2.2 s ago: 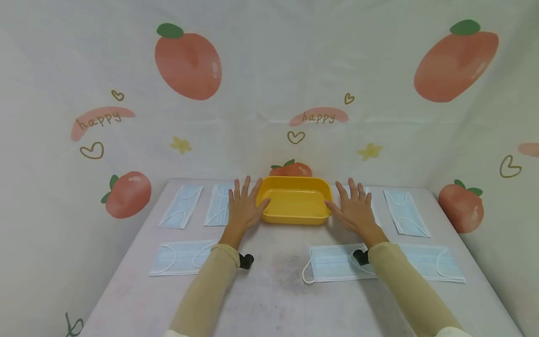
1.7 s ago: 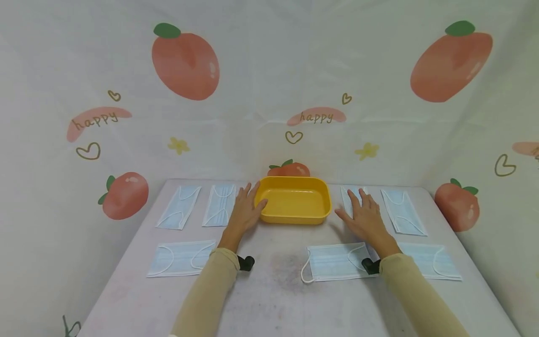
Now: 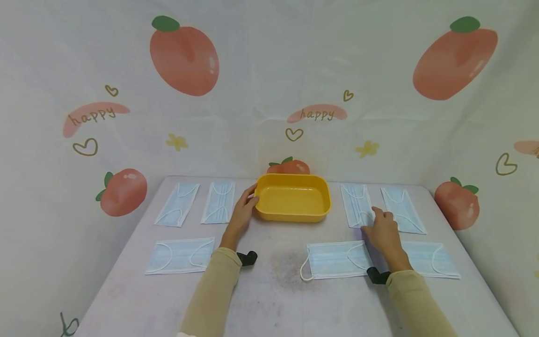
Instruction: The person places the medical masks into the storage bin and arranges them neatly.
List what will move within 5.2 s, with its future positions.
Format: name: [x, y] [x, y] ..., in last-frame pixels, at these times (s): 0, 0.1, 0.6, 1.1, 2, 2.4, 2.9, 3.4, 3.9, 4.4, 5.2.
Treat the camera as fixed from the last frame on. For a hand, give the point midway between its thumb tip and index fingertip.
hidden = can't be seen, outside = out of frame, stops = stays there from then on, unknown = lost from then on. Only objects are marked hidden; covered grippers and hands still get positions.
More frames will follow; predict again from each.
light blue medical mask: [358, 205] [358, 205] [358, 205] [359, 204] [365, 202] [368, 196] [359, 190] [347, 186] [336, 182] [323, 179] [302, 186]
right hand: [369, 220] [369, 220] [371, 221] [376, 219] [389, 212] [393, 204] [388, 195] [378, 186] [364, 177] [348, 172] [321, 173]

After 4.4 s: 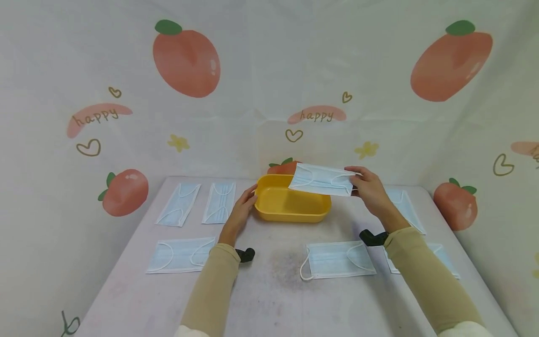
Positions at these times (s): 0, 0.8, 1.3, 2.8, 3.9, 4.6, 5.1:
light blue medical mask: [323, 180] [302, 187] [293, 191] [285, 202] stops
right hand: [347, 172] [321, 174] [309, 178] [299, 189] [304, 192] [328, 193] [344, 199]

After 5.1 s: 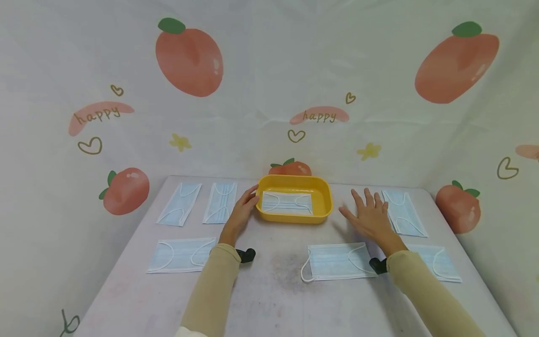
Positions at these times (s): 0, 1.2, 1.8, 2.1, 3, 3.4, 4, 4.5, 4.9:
right hand: [346, 200] [392, 203] [410, 212] [418, 219] [419, 226] [418, 229] [424, 219] [425, 215] [424, 208]

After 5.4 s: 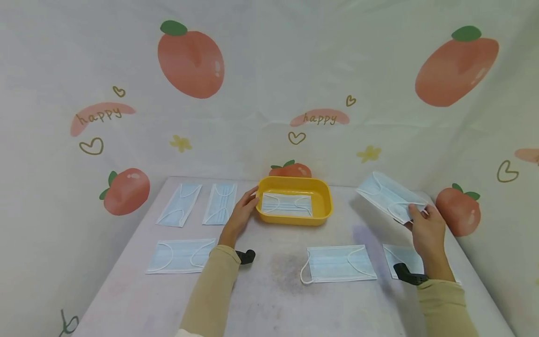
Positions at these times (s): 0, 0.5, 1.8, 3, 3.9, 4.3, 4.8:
light blue medical mask: [391, 198] [379, 190] [341, 187] [303, 190] [287, 196] [285, 198] [286, 202]
right hand: [413, 201] [403, 189] [366, 181] [324, 180] [304, 186] [300, 188] [299, 189]

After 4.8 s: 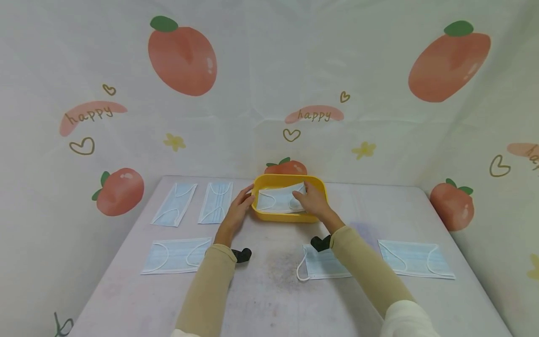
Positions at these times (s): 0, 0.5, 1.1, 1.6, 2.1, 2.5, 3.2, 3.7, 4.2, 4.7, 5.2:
right hand: [295, 187] [288, 194] [290, 201] [306, 206] [318, 212] [327, 219] [340, 230] [347, 237] [348, 245] [349, 252] [348, 241]

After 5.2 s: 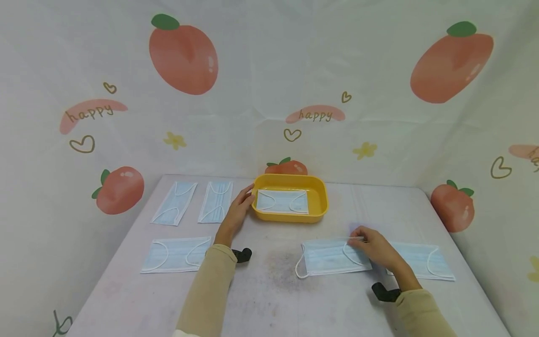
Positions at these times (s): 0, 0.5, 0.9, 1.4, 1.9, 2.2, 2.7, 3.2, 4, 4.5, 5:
light blue medical mask: [336, 256] [335, 252] [336, 246] [335, 238] [331, 221] [324, 213] [313, 198] [302, 191] [286, 192] [281, 193] [281, 198]
right hand: [348, 242] [353, 234] [353, 227] [354, 220] [352, 207] [349, 201] [339, 190] [327, 184] [309, 182] [301, 184] [297, 183]

